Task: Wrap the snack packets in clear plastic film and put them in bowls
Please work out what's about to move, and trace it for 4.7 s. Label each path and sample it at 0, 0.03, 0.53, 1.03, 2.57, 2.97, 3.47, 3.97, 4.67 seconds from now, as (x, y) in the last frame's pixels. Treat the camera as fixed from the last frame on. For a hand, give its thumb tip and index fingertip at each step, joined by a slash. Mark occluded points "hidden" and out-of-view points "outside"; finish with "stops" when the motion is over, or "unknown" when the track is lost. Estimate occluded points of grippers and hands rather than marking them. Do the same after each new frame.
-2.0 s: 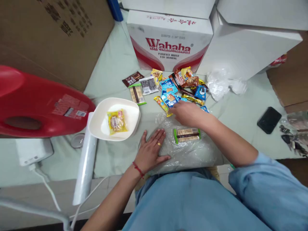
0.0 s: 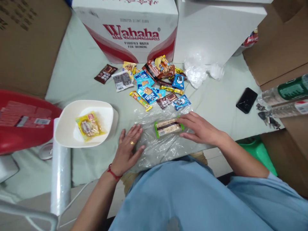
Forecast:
green-edged cracker packet: (169, 127) (169, 126) (169, 126) (169, 126) (168, 126) (167, 125) (169, 125) (164, 125) (160, 123)
clear plastic film sheet: (162, 136) (162, 136) (166, 130) (161, 123) (168, 127) (168, 125) (175, 123) (165, 124) (160, 123)
left hand: (142, 147)/(144, 129) (140, 147)/(143, 130) (141, 144)/(143, 147) (133, 128)/(127, 124) unknown
right hand: (180, 138)/(173, 123) (184, 141)/(176, 125) (193, 137)/(190, 137) (186, 111)/(182, 110) (172, 134)/(161, 133) (170, 134)/(161, 134) (188, 119)/(189, 112) (170, 123)/(170, 125) (167, 131)/(159, 125)

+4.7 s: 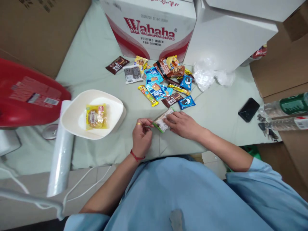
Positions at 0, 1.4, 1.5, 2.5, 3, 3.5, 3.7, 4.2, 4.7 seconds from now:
green-edged cracker packet: (164, 120) (107, 112) (107, 112) (111, 117) (106, 119) stops
clear plastic film sheet: (164, 120) (108, 111) (107, 111) (111, 117) (106, 119) stops
yellow snack packet: (97, 116) (93, 113) (92, 113) (87, 115) stops
clear plastic film sheet: (224, 78) (224, 78) (224, 78) (224, 78) (228, 81) (231, 84) (219, 100) (175, 123) (170, 126)
left hand: (153, 132)/(151, 126) (98, 120)/(101, 118) (93, 119)/(98, 117) (103, 122)/(107, 119) (149, 145)/(154, 141) (149, 145)/(154, 143) (152, 138)/(154, 139) (167, 122)/(161, 121) (146, 123)/(144, 123)
right hand: (169, 128)/(162, 122) (104, 107)/(99, 94) (104, 109)/(99, 98) (162, 104)/(160, 106) unknown

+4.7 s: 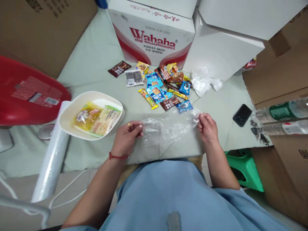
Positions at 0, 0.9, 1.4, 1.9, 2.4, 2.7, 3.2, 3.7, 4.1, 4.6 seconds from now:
clear plastic film sheet: (169, 128) (183, 126) (174, 131) (165, 133) (171, 134) (175, 135) (172, 134) stops
reddish-brown snack packet: (163, 73) (163, 73) (163, 73) (163, 73) (163, 73) (163, 73) (163, 73) (163, 73) (175, 106) (171, 128)
left hand: (146, 125)/(144, 125) (163, 126)/(163, 128) (151, 119)/(152, 127) (140, 132)/(132, 126) (157, 127)/(159, 116) (155, 130)/(157, 117) (155, 132)/(158, 121) stops
right hand: (200, 115)/(200, 117) (199, 118)/(199, 119) (207, 110)/(204, 108) (189, 149)/(181, 143) (194, 157)/(187, 147) (199, 161)/(193, 156) (193, 118)/(190, 118) (164, 72)/(168, 73) (174, 104)/(175, 102) (175, 94)/(173, 91)

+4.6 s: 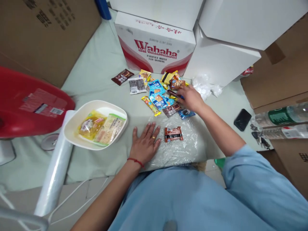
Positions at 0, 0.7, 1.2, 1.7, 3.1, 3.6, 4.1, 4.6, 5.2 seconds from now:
clear plastic film sheet: (176, 144) (176, 144) (176, 144) (176, 144) (176, 144) (176, 144) (173, 141) (173, 131) (168, 129)
reddish-brown snack packet: (177, 84) (177, 86) (185, 126) (173, 135) (170, 136) (172, 135) (173, 135) (173, 135) (170, 134)
right hand: (177, 101)/(175, 97) (179, 90)/(177, 83) (186, 122)/(181, 118) (174, 142)/(170, 127) (170, 140)/(167, 129) (175, 143)/(173, 128) (192, 161)/(186, 159) (192, 129)/(190, 131) (171, 134)/(165, 129)

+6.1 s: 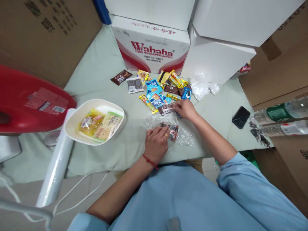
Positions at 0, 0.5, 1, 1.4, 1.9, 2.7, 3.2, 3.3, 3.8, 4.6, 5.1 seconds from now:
clear plastic film sheet: (176, 130) (157, 123) (154, 124) (160, 125) (175, 132) (161, 126) (168, 123) (167, 129) (131, 123) (108, 107) (106, 107)
reddish-brown snack packet: (170, 132) (164, 130) (163, 127) (164, 126) (169, 127) (161, 126) (169, 123) (167, 129) (131, 123) (108, 107) (106, 107)
left hand: (166, 136)/(172, 131) (161, 137)/(167, 137) (154, 127)/(141, 120) (153, 122)/(152, 121) (167, 139)/(174, 133) (166, 145)/(172, 139) (147, 142)/(151, 136) (152, 141)/(151, 130) (139, 126)/(134, 119) (102, 100)/(96, 104) (137, 127)/(135, 119)
right hand: (175, 108)/(173, 108) (167, 139)/(160, 129) (165, 136)/(156, 130) (163, 134)/(157, 130) (185, 132)/(183, 127) (161, 122)/(160, 125) (171, 126)/(166, 119) (170, 127)/(165, 121) (165, 131)/(162, 124) (184, 127)/(182, 129) (214, 95)/(214, 95)

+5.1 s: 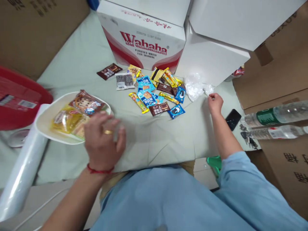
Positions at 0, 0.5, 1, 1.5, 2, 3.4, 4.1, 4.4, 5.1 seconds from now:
clear plastic film sheet: (208, 90) (211, 94) (176, 132) (158, 131) (156, 130) (160, 134) (158, 138) (157, 139) (152, 139)
left hand: (122, 129)/(120, 120) (131, 147)/(134, 144) (170, 133)/(171, 135) (161, 138)/(160, 140) (144, 130)/(140, 131) (153, 137)/(149, 125) (152, 126)/(152, 130) (147, 126)/(151, 131) (136, 122)/(142, 127)
right hand: (208, 97)/(208, 96) (214, 94)/(211, 98) (181, 128)/(181, 127) (163, 132)/(165, 131) (172, 131)/(174, 131) (168, 135)/(169, 138) (168, 130)/(168, 128) (167, 128)/(165, 124) (167, 126)/(165, 126)

